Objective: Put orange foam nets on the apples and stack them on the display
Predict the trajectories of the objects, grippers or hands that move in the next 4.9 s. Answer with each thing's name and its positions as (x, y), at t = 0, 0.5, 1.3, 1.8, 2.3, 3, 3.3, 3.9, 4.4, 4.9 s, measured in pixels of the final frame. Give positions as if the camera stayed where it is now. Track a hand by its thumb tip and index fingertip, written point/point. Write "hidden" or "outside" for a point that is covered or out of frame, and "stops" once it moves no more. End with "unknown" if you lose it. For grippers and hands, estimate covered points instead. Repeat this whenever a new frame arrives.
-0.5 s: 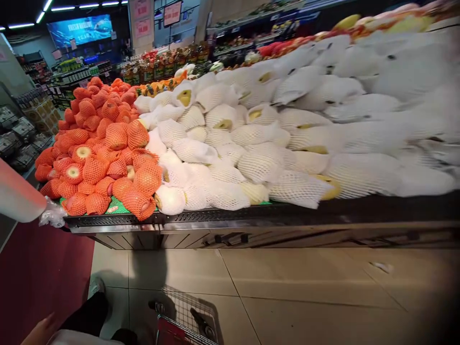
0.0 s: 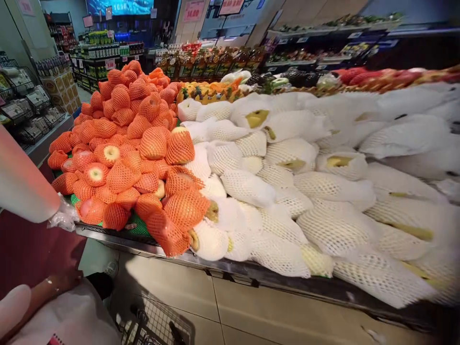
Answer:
orange foam net: hidden (193, 239) (120, 198) (117, 201) (128, 215) (144, 216) (139, 220) (188, 244) (234, 268) (208, 234)

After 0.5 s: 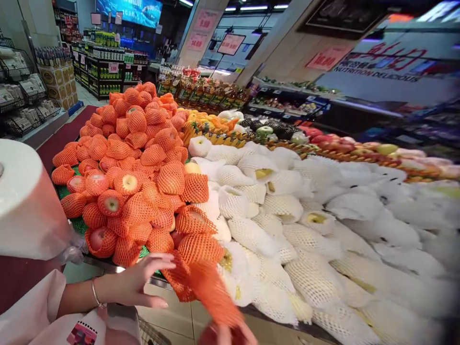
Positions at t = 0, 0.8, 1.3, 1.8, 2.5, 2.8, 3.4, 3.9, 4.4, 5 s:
orange foam net: (214, 295) (143, 243) (140, 247) (151, 263) (169, 268) (161, 269) (209, 301) (252, 329) (225, 287) (227, 287)
left hand: (165, 310)/(178, 268) (140, 248)/(131, 223) (132, 249)/(122, 232) (146, 283)/(153, 236) (156, 307)/(176, 276) (157, 307)/(170, 275) (180, 222)/(185, 224) (165, 220)/(170, 222) (161, 223)/(166, 227) (202, 272)/(196, 228)
right hand: (212, 301)/(214, 292) (150, 259)/(147, 251) (152, 245)/(155, 251) (156, 251)/(160, 269) unknown

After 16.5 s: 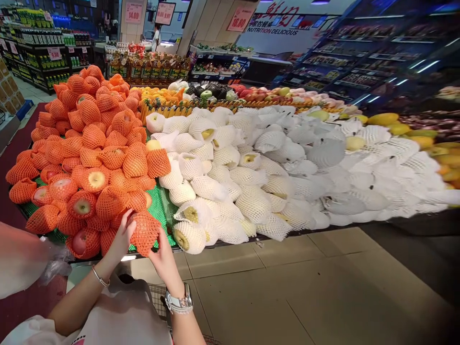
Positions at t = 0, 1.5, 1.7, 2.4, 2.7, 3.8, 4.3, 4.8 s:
orange foam net: (144, 232) (167, 229) (165, 226) (160, 227) (160, 231) stops
red apple: (144, 232) (168, 227) (167, 226) (160, 227) (160, 231) stops
left hand: (133, 220)/(135, 210) (176, 227)/(177, 215) (172, 229)/(175, 214) (159, 216)/(163, 216) (149, 225)/(159, 219) (146, 257)/(155, 249) outside unknown
right hand: (142, 244)/(151, 222) (161, 230)/(179, 217) (159, 230)/(174, 218) (156, 230)/(167, 217) (158, 232)/(170, 219) unknown

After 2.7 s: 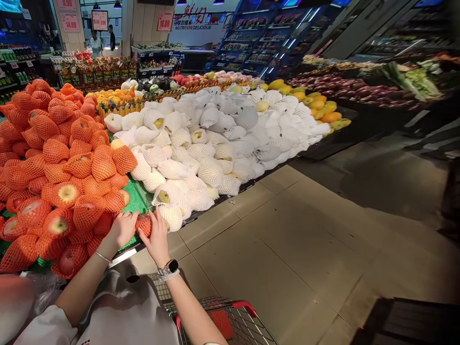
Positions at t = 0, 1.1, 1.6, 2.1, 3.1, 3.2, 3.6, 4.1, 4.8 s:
orange foam net: hidden outside outside outside (127, 264) (126, 262) (148, 233) (149, 221) (148, 222)
left hand: (132, 223)/(140, 214) (134, 254)/(141, 243) outside unknown

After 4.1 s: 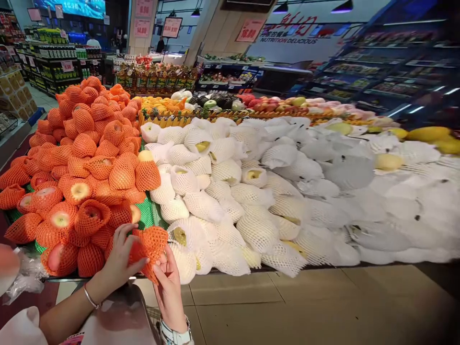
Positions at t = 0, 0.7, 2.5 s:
orange foam net: (149, 251) (147, 252) (182, 283)
left hand: (144, 256)/(142, 246) (139, 254)/(137, 230) (142, 221)/(150, 219)
right hand: (154, 261)/(160, 239) (155, 254)/(146, 256) (174, 297)/(162, 243)

